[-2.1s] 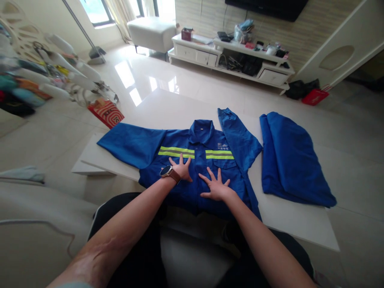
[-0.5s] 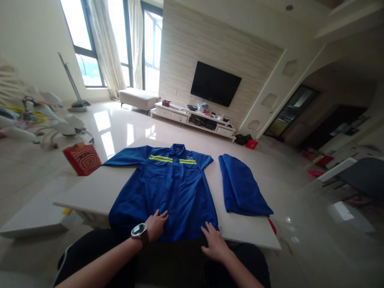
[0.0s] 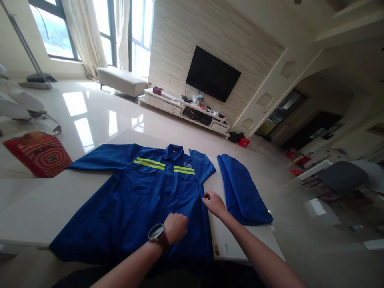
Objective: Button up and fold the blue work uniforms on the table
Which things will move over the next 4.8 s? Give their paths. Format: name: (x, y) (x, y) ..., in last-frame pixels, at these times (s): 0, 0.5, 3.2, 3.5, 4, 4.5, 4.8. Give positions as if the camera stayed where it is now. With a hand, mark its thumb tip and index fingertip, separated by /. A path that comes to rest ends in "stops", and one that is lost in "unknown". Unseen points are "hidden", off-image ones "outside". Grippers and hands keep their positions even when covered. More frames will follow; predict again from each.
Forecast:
left hand: (186, 228)/(185, 229) (191, 225)/(192, 229) (188, 230)/(191, 218) (187, 229)/(189, 221) stops
right hand: (204, 199)/(203, 198) (204, 169)/(202, 170) (245, 143)/(247, 140) (192, 148)/(190, 145) (200, 191)/(201, 185) (200, 192)/(199, 183) (187, 190)/(185, 181)

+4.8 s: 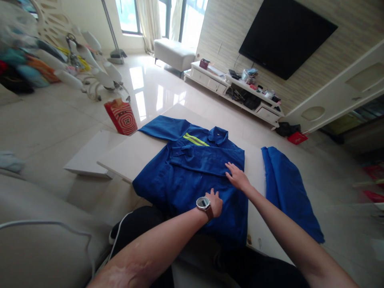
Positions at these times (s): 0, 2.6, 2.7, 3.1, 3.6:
blue work shirt with reflective stripes: (200, 176) (211, 180) stops
left hand: (220, 209)/(224, 204) (198, 167)/(205, 165) (196, 167)/(202, 165) (192, 177)/(197, 157) (194, 183)/(200, 163)

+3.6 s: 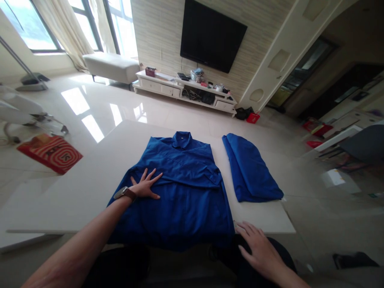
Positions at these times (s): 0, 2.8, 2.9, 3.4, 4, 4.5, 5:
blue work shirt with reflective stripes: (177, 188) (182, 202) (186, 215) (228, 249) (278, 144) (263, 168) (259, 168)
blue work jacket with reflective stripes: (250, 170) (250, 170) (250, 170) (250, 170) (250, 170) (250, 170) (236, 168)
right hand: (240, 247)/(232, 231) (233, 208)/(233, 207) (248, 211)/(246, 209) (326, 212)/(323, 211) (280, 171)/(280, 170) (251, 186)/(254, 189) (237, 180)/(238, 181)

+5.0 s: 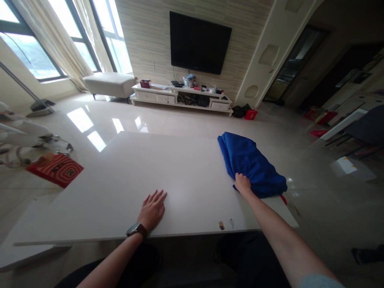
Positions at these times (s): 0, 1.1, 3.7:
blue work shirt with reflective stripes: (252, 162) (191, 192) (98, 165)
blue work jacket with reflective stripes: (231, 166) hidden outside
left hand: (161, 204)/(167, 193) (161, 223)/(150, 199) (129, 177)/(129, 173)
right hand: (232, 178)/(234, 178) (208, 233)/(210, 219) unknown

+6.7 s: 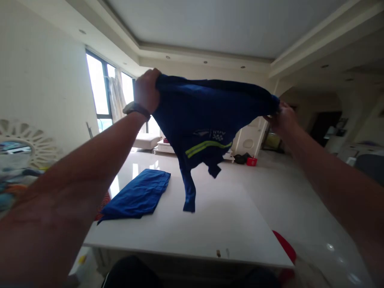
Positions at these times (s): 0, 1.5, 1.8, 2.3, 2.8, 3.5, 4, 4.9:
blue work jacket with reflective stripes: (207, 120) (204, 218) (201, 216) (196, 218) (200, 217) (199, 214) stops
left hand: (156, 89)/(160, 82) (175, 249)/(177, 234) (176, 240)/(176, 229) (206, 231)/(206, 230) (199, 230)/(199, 229) (189, 248)/(195, 229) (196, 248)/(199, 225) (195, 241)/(199, 226)

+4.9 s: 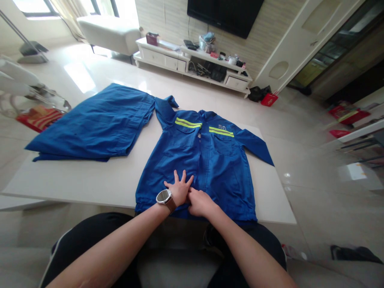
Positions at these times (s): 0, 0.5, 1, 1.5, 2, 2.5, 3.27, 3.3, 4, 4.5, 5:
blue work jacket with reflective stripes: (199, 162) (199, 161) (198, 167) (197, 167) (195, 170) (196, 175) (196, 183) (195, 183) (196, 184) (198, 184) (198, 190)
left hand: (188, 195)/(195, 177) (188, 204)/(195, 177) (190, 208)/(196, 200) (184, 230)/(186, 225) (182, 190)/(187, 183) (184, 188)/(192, 176) (187, 191)/(184, 192) (187, 191)/(184, 192) (188, 190)/(196, 181) (187, 194)/(195, 183) (190, 189)/(190, 190)
right hand: (190, 208)/(183, 198) (201, 193)/(199, 193) (269, 174)/(275, 178) (197, 198)/(191, 191) (203, 205)/(197, 191) (202, 186)/(198, 179) (190, 175)/(191, 176) (190, 175)/(190, 175) (198, 170)/(198, 166) (208, 170)/(203, 163) (207, 174)/(206, 170)

